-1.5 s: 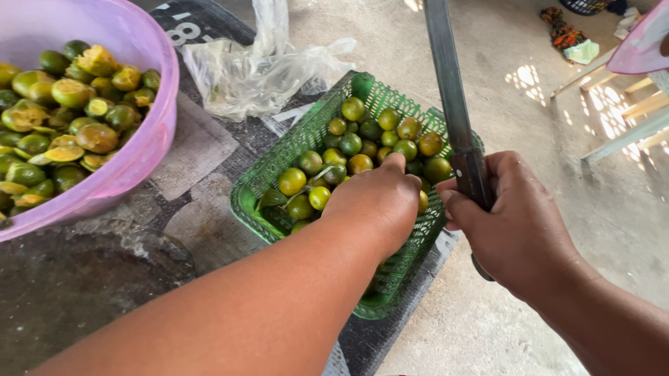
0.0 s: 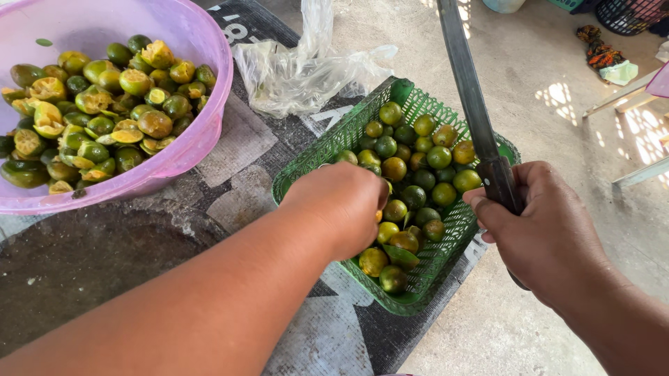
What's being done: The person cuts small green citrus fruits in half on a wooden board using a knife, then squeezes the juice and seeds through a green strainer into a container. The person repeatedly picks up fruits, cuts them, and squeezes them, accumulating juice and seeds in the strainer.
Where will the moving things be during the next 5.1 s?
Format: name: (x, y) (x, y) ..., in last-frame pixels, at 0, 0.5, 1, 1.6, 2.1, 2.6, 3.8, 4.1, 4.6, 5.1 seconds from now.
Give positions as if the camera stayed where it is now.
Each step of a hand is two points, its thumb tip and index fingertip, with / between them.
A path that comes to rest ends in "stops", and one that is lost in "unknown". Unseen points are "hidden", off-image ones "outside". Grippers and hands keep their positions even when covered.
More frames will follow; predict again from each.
large knife with dark wooden handle: (476, 115) (472, 114) (466, 116) (472, 117) (460, 104) (225, 130) (110, 316) (113, 316) (53, 325) (81, 335)
yellow-green citrus fruit: hidden hidden hidden hidden hidden (22, 253) outside outside outside outside
orange-yellow citrus fruit: hidden hidden hidden hidden (361, 149) (142, 251) hidden hidden hidden hidden
light green citrus fruit: hidden hidden hidden hidden (334, 222) (156, 306) hidden hidden hidden hidden
left hand: (361, 221)/(368, 215) (381, 229)/(387, 223) (388, 242)/(393, 238) (382, 235)/(386, 220) (350, 122)/(358, 145) (107, 184)/(131, 193) (40, 338)/(17, 350) (41, 347)/(26, 348) (47, 342)/(29, 334) (48, 340)/outside
right hand: (467, 196)/(502, 191) (466, 195)/(497, 194) (462, 196)/(496, 194) (470, 202)/(500, 199) (440, 199)/(442, 190) (257, 239)/(254, 215) (210, 359)/(233, 327) (218, 357)/(240, 324) (170, 357)/(195, 326) (168, 373)/(199, 337)

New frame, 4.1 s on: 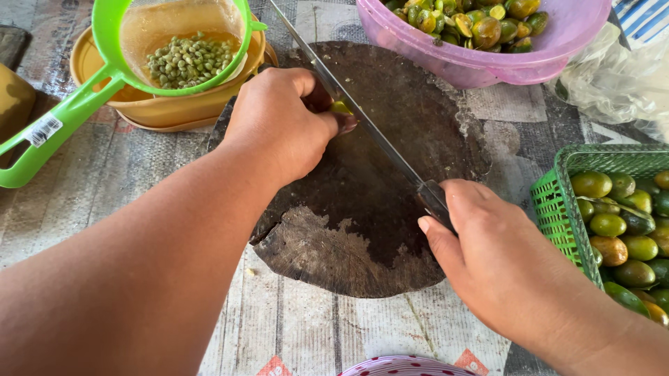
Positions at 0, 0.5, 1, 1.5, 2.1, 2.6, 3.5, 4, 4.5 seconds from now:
large knife with dark wooden handle: (383, 141) (360, 116) (374, 134) (391, 157) (412, 126) (401, 126) (410, 127) (417, 106) (428, 121)
yellow-green citrus fruit: (341, 109) (339, 109) (337, 108) (334, 112) (291, 112) (305, 100) stops
orange-yellow citrus fruit: hidden hidden hidden hidden hidden (279, 47) (297, 20) (344, 8) (384, 74)
light green citrus fruit: hidden hidden hidden hidden hidden (285, 102) (286, 79) (316, 73) hidden
left hand: (342, 123)/(329, 119) (345, 124)/(335, 111) (347, 123)/(314, 126) (347, 122)/(318, 111) (301, 127)/(277, 104) outside/(288, 41) outside/(292, 13) outside/(345, 7) (380, 77)/(365, 61)
right hand: (427, 226)/(456, 218) (398, 197)/(431, 191) (398, 205)/(438, 199) (424, 229)/(463, 224) (449, 201)/(487, 204) (436, 202)/(477, 208) (441, 200)/(487, 209) (445, 187)/(487, 203) (457, 198)/(497, 207)

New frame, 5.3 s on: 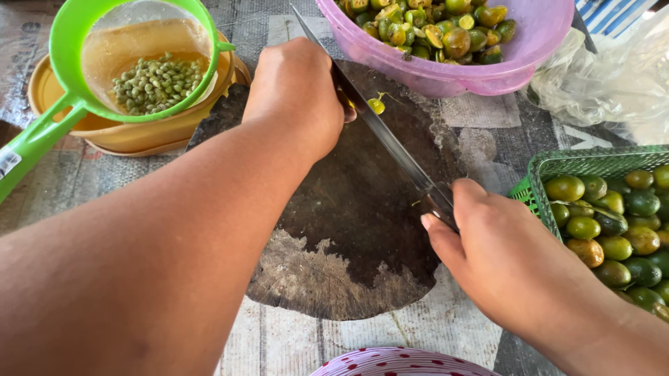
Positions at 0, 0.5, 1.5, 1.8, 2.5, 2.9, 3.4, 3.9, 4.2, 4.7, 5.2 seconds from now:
large knife with dark wooden handle: (391, 144) (370, 115) (396, 169) (404, 165) (376, 170) (396, 141) (398, 132) (382, 148) (378, 153) (345, 117) (353, 137)
orange-yellow citrus fruit: hidden hidden (335, 111) (286, 138) stops
dark green citrus fruit: hidden hidden hidden hidden (283, 40) (302, 33) (308, 53) (312, 88) (311, 89) (310, 91) (305, 92)
light green citrus fruit: hidden hidden hidden hidden (251, 87) (263, 80) (269, 87) (270, 116) (266, 116) (269, 121) (271, 124)
left hand: (341, 104)/(340, 108) (335, 109)/(328, 97) (303, 117)/(297, 99) (279, 123)/(294, 106) (279, 33)/(287, 26) (294, 23)/(298, 20) (302, 39)/(301, 37) (316, 85)/(303, 86) (313, 86)/(302, 85) (313, 89)/(305, 84) (311, 91)/(299, 87)
right hand: (428, 222)/(467, 225) (398, 176)/(433, 175) (435, 238)/(471, 240) (441, 235)/(483, 242) (415, 243)/(453, 246) (425, 218)/(471, 231) (425, 212)/(471, 224) (417, 224)/(458, 229) (411, 230)/(450, 229) (365, 185)/(401, 178) (381, 209)/(417, 210)

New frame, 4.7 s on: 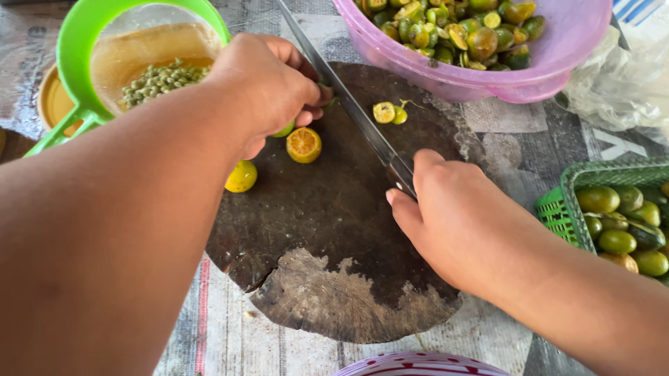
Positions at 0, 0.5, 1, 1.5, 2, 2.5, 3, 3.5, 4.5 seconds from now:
large knife with dark wooden handle: (364, 125) (372, 146) (387, 168) (406, 166) (411, 163) (427, 166) (432, 168) (435, 163) (434, 183)
dark green citrus fruit: (325, 96) (320, 98) (314, 99) (309, 100) (309, 100) hidden hidden hidden hidden
light green citrus fruit: (282, 128) (285, 131) (280, 104) (275, 75) (270, 42) (353, 22) (371, 110) (363, 117) (360, 111)
left hand: (329, 95)/(321, 89) (327, 97)/(314, 93) (317, 103)/(312, 95) (277, 99)/(280, 85) (279, 8)/outside (337, 7)/(349, 2) (372, 123)/(360, 102) (363, 120)/(344, 115) (350, 115)/(351, 113)
right hand: (385, 197)/(424, 190) (401, 222)/(440, 224) (415, 232)/(453, 229) (441, 241)/(484, 252) (442, 237)/(486, 246) (453, 237)/(501, 251) (464, 245)/(513, 265) (471, 247)/(516, 254) (484, 272)/(524, 271)

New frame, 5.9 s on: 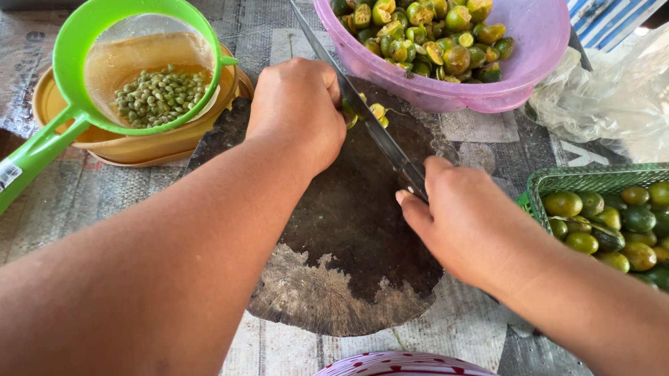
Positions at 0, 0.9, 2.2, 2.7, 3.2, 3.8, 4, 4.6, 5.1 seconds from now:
large knife with dark wooden handle: (376, 131) (364, 115) (402, 144) (380, 113) (358, 110) (358, 102) stops
light green citrus fruit: (349, 116) (347, 116) (327, 90) (226, 84) (120, 53) (152, 61) (156, 52) (154, 45) (155, 29)
left hand: (329, 115)/(329, 113) (346, 128)/(330, 114) (323, 96)/(319, 71) (234, 85)/(231, 66) (138, 75)/(116, 39) (165, 76)/(142, 57) (170, 66)/(144, 54) (159, 27)/(152, 19) (160, 46)/(157, 35)
right hand: (394, 197)/(433, 193) (383, 181)/(425, 183) (439, 220)/(484, 241) (421, 185)/(439, 137) (374, 181)/(390, 124) (339, 193)/(346, 156) (337, 191)/(343, 167) (346, 198)/(353, 182) (362, 192)/(369, 172)

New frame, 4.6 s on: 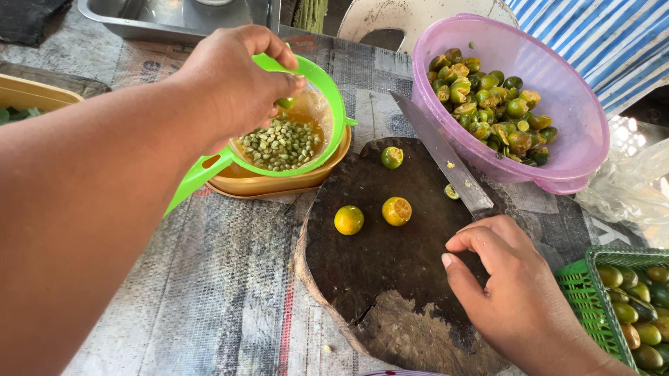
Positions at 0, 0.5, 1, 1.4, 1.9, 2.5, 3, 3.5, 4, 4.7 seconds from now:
dark green citrus fruit: (392, 158) (392, 158) (392, 158) (392, 158) (392, 158) (397, 162) (402, 166) (277, 85) (268, 96) (280, 87)
light green citrus fruit: (284, 100) (293, 89) (272, 97) (271, 100) (323, 107) hidden hidden hidden hidden hidden
left hand: (297, 87)/(288, 79) (296, 104)/(289, 92) (288, 100)/(265, 96) (281, 107)/(260, 103) (335, 127)/(326, 122) (400, 139)/(402, 135) (391, 163)/(405, 151) (282, 101)/(268, 69) (272, 114)/(262, 88) (285, 99)/(281, 86)
right hand: (450, 264)/(456, 250) (455, 258)/(461, 240) (456, 256)/(462, 238) (458, 254)/(466, 242) (461, 264)/(471, 250) (469, 284)/(482, 277) (469, 283)/(479, 274) (439, 271)/(448, 260) (434, 267)/(443, 256) (442, 270)/(450, 259)

